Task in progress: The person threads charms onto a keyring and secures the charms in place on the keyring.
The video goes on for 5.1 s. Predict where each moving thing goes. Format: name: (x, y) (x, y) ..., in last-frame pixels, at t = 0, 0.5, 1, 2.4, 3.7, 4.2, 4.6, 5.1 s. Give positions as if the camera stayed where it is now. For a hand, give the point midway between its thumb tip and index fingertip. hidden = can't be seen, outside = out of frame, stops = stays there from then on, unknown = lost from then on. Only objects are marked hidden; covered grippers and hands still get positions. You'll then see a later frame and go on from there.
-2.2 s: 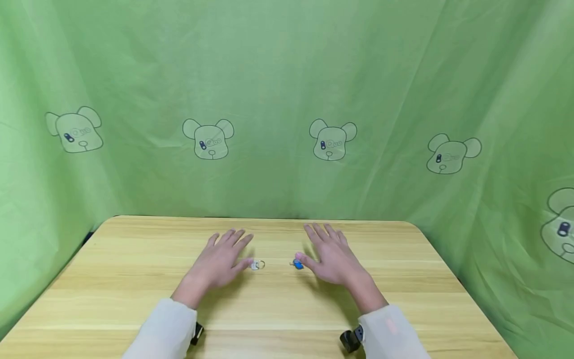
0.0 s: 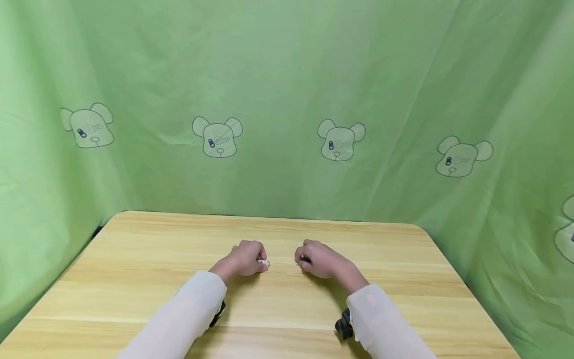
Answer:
silver key on a keyring: (263, 262) (265, 261) (267, 253) (280, 239) (284, 235) (284, 237) (282, 241) (278, 250)
small blue charm: (303, 259) (307, 253) (307, 250) (298, 242) (301, 240) (302, 240) (302, 238) (305, 244)
left hand: (280, 263) (281, 262) (284, 247) (293, 232) (296, 229) (298, 230) (296, 233) (297, 239)
right hand: (314, 262) (315, 255) (312, 253) (300, 240) (304, 237) stops

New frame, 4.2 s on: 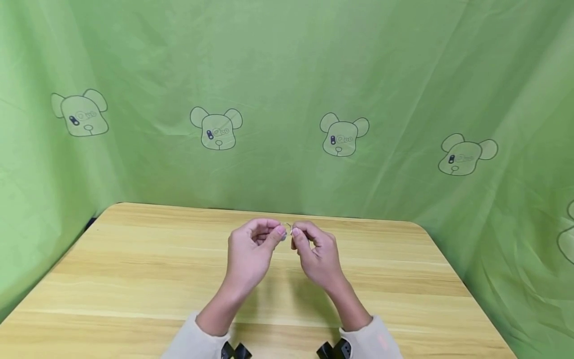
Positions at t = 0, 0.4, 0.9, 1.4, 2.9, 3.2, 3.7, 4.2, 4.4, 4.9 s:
silver key on a keyring: (284, 234) (282, 238) (278, 248) (285, 243) (279, 241) (280, 241) (280, 247) (282, 245) stops

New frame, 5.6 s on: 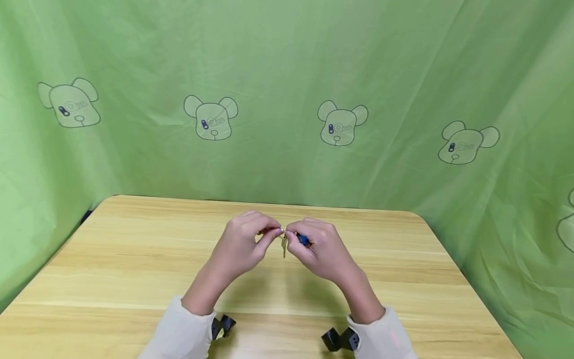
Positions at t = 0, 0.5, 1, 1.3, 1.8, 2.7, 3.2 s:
silver key on a keyring: (284, 242) (280, 240) (276, 236) (275, 236) (272, 235) (270, 260) (270, 278)
small blue charm: (303, 239) (304, 239) (303, 239) (302, 240) (300, 238) (289, 264) (294, 272)
left hand: (295, 230) (294, 228) (293, 226) (293, 225) (289, 223) (281, 258) (285, 273)
right hand: (302, 235) (303, 235) (302, 235) (301, 235) (297, 235) (300, 266) (309, 275)

